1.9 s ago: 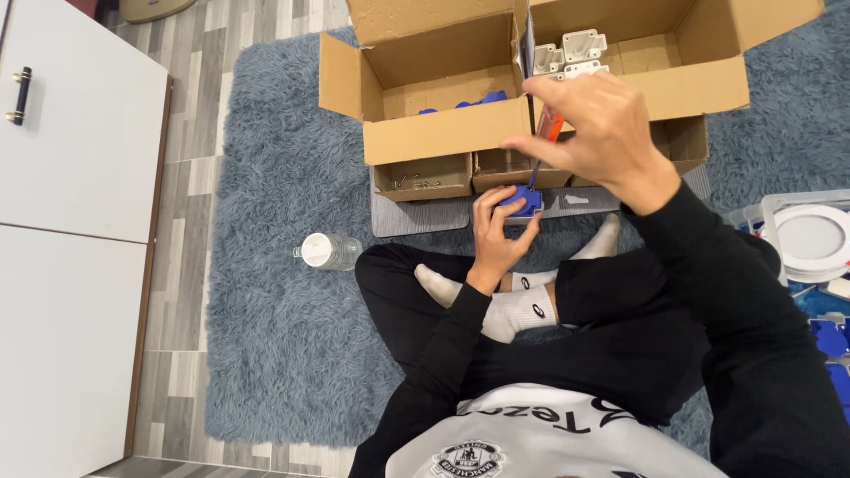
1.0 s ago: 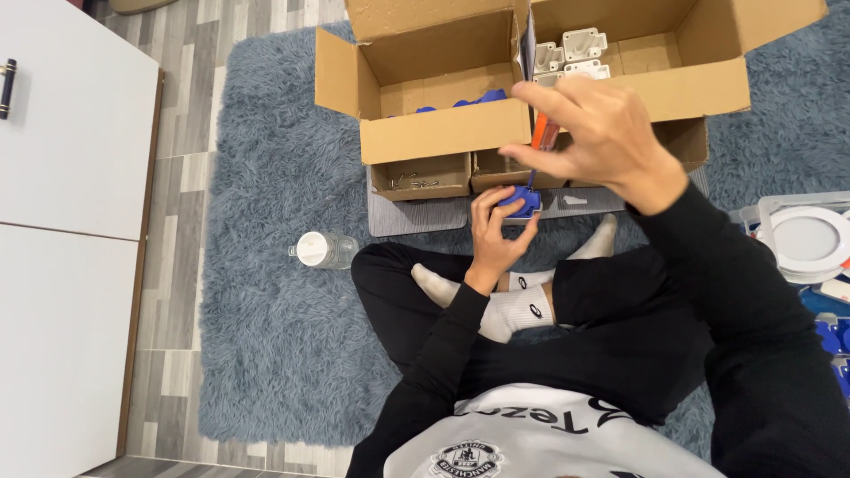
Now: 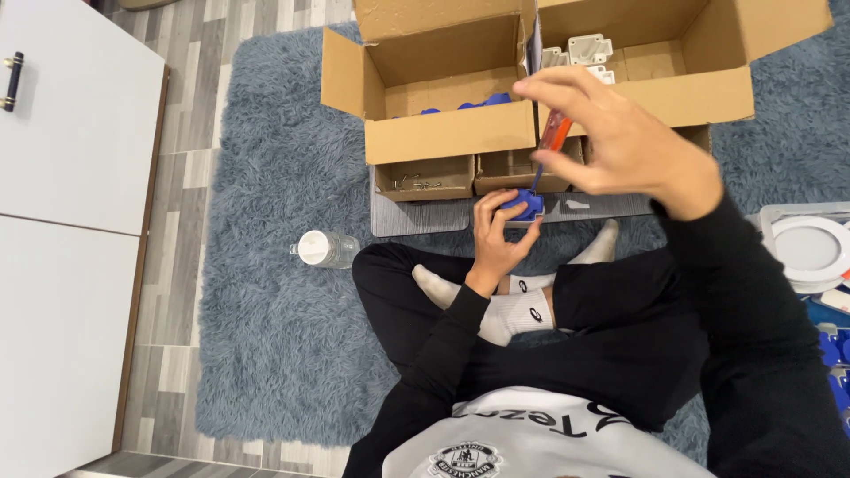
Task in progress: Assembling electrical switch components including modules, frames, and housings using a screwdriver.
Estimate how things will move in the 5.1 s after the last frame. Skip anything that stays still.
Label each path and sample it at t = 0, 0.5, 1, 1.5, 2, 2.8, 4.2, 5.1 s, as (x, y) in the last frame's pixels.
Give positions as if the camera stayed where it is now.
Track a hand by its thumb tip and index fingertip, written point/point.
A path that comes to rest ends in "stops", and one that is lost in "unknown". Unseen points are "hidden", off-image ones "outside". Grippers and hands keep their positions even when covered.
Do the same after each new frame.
orange-handled screwdriver: (552, 137) (548, 144) (558, 132) (486, 156) (502, 156) (562, 179) (603, 266) (593, 271)
left hand: (536, 219)/(523, 205) (537, 219)/(522, 205) (536, 218)/(523, 204) (545, 217)/(533, 201) (547, 242)/(528, 219) (456, 253)/(441, 231) (505, 287)/(508, 277) (518, 308)/(519, 297)
right hand: (549, 154)/(523, 88) (547, 163)/(535, 111) (565, 136)/(611, 84) (484, 159)/(496, 132) (501, 153)/(520, 120) (600, 175)/(627, 161) (636, 259)/(661, 237) (617, 273)/(632, 235)

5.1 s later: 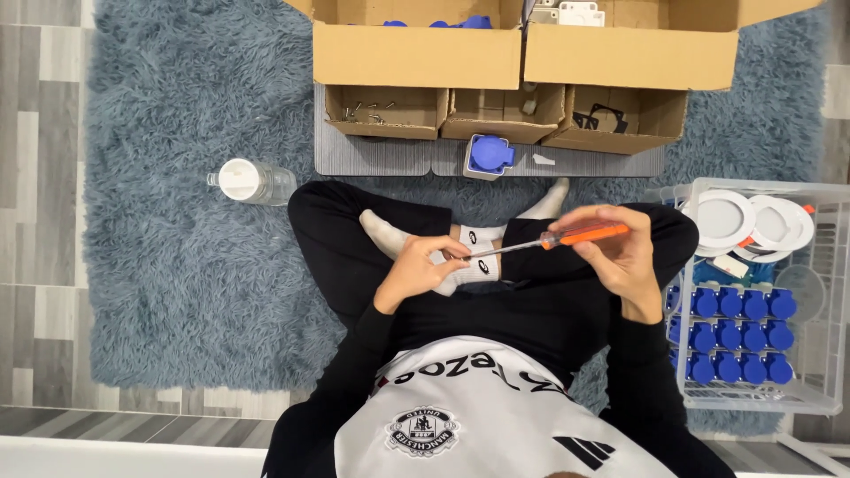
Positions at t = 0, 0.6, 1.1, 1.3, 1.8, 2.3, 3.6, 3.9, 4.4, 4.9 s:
orange-handled screwdriver: (554, 239) (601, 145) (559, 129) (558, 126) (562, 124) (552, 126) (540, 136) (538, 147) (546, 133) (537, 133)
left hand: (466, 266)/(469, 254) (491, 191)/(482, 155) (499, 175)/(494, 152) (499, 175)/(493, 152) (496, 173)/(488, 150) stops
right hand: (575, 242)/(600, 206) (610, 137)/(686, 97) (569, 130)/(600, 89) (561, 133)/(590, 97) (524, 118)/(578, 63) (540, 134)/(562, 64) (517, 133)/(524, 78) (551, 173)/(534, 94) (502, 112)/(541, 69) (528, 149)/(534, 77)

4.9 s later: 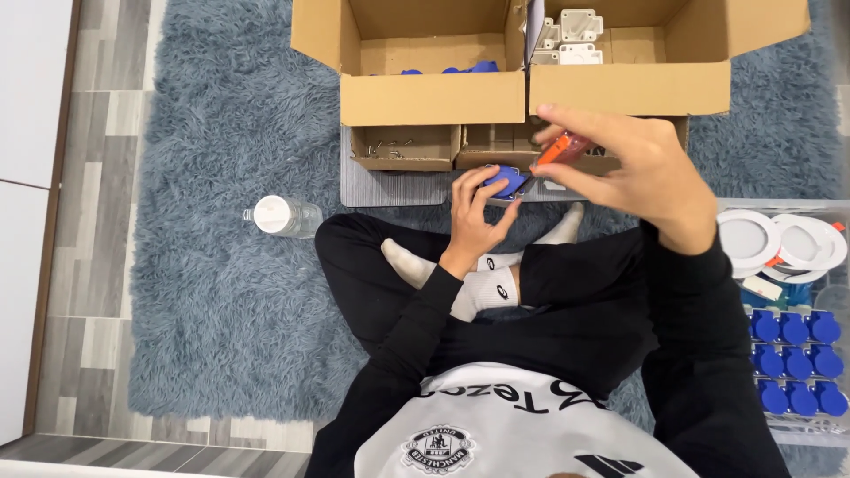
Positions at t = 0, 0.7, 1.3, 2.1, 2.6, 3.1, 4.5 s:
orange-handled screwdriver: (550, 157) (555, 164) (541, 165) (555, 141) (467, 141) (534, 139) (587, 244)
left hand: (516, 199)/(504, 180) (515, 201)/(505, 181) (517, 201)/(507, 182) (517, 202)/(507, 184) (521, 203)/(509, 188) (475, 197)/(458, 176) (482, 267)/(489, 258)
right hand: (543, 172)/(543, 108) (577, 183)/(547, 116) (526, 169)/(524, 128) (563, 144)/(622, 94) (469, 149)/(486, 122) (555, 145)/(597, 117) (613, 248)/(638, 222)

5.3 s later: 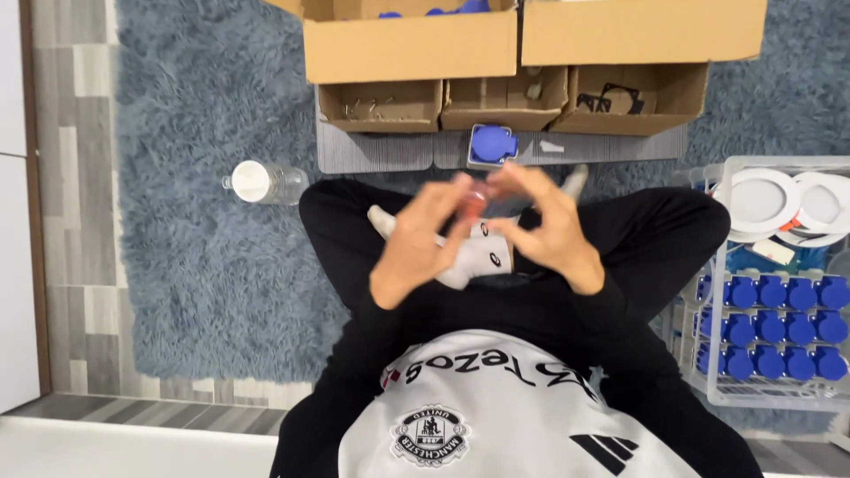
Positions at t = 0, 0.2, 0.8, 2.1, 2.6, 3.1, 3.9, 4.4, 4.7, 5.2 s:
orange-handled screwdriver: (473, 203) (385, 171) (423, 132) (475, 134) (482, 139) (482, 136) (486, 133) (480, 135) stops
blue-capped socket with white housing: (491, 146) (491, 146) (493, 152) (491, 161) (492, 163) (494, 165) (491, 166) stops
left hand: (472, 216)/(469, 177) (401, 181)/(358, 139) (441, 144)/(402, 100) (478, 130)/(506, 88) (496, 148)/(514, 96) (508, 157)/(506, 89) (485, 129)/(508, 95) (484, 137)/(499, 101) (477, 135)/(494, 103) (483, 144)/(497, 111)
right hand: (484, 213)/(503, 159) (485, 173)/(505, 132) (475, 171)/(495, 139) (472, 176)/(491, 147) (473, 178)/(490, 149) (472, 179)/(491, 152) (473, 183)/(490, 154) (469, 187)/(487, 158) stops

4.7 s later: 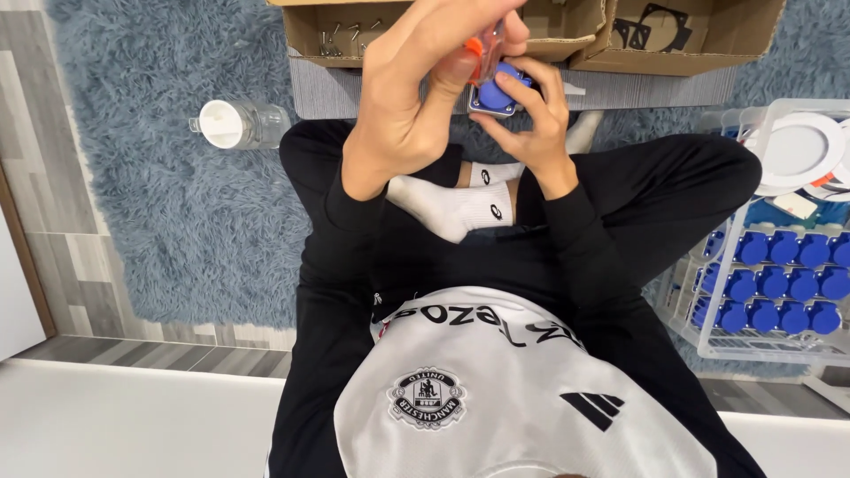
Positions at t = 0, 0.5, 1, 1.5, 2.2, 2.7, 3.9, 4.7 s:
orange-handled screwdriver: (482, 56) (486, 59) (485, 61) (481, 77) (477, 94) (484, 92) (280, 59) (307, 50)
left hand: (483, 52)/(511, 0) (491, 65)/(515, 14) (516, 88)/(512, 20) (485, 74)/(516, 25) (489, 88)/(510, 49) (511, 125)/(516, 52) (288, 60)/(192, 78) (324, 51)/(282, 27)

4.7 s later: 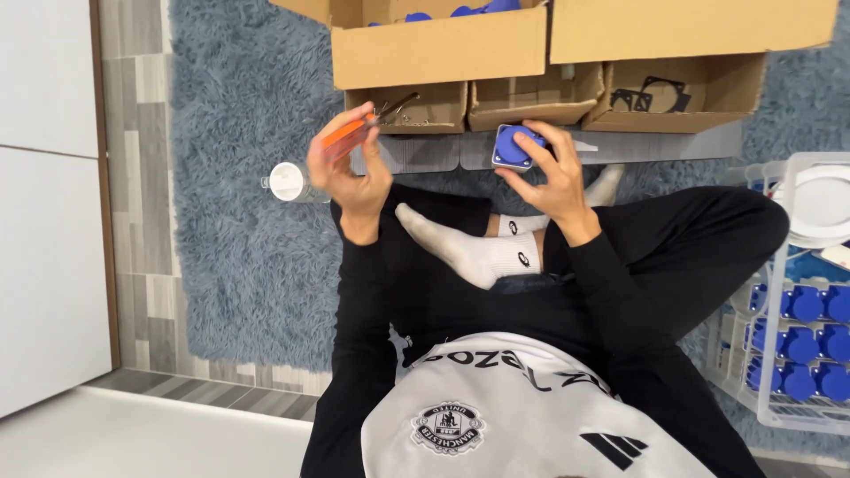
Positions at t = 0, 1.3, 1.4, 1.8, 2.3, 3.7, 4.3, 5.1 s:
orange-handled screwdriver: (361, 125) (417, 209) (416, 208) (414, 206) (369, 159) (489, 82) (499, 82) (507, 90)
left hand: (374, 125)/(345, 109) (414, 209)/(333, 187) (415, 209)/(335, 185) (416, 206)/(329, 181) (384, 157)/(284, 149) (535, 97)/(529, 35) (510, 62)/outside (542, 102)/(540, 23)
right hand: (498, 163)/(515, 133) (529, 211)/(523, 196) (527, 212)/(521, 198) (512, 217)/(505, 207) (500, 170)/(504, 156) (501, 177)/(506, 173) (501, 175)/(504, 173) (500, 170)/(501, 165)

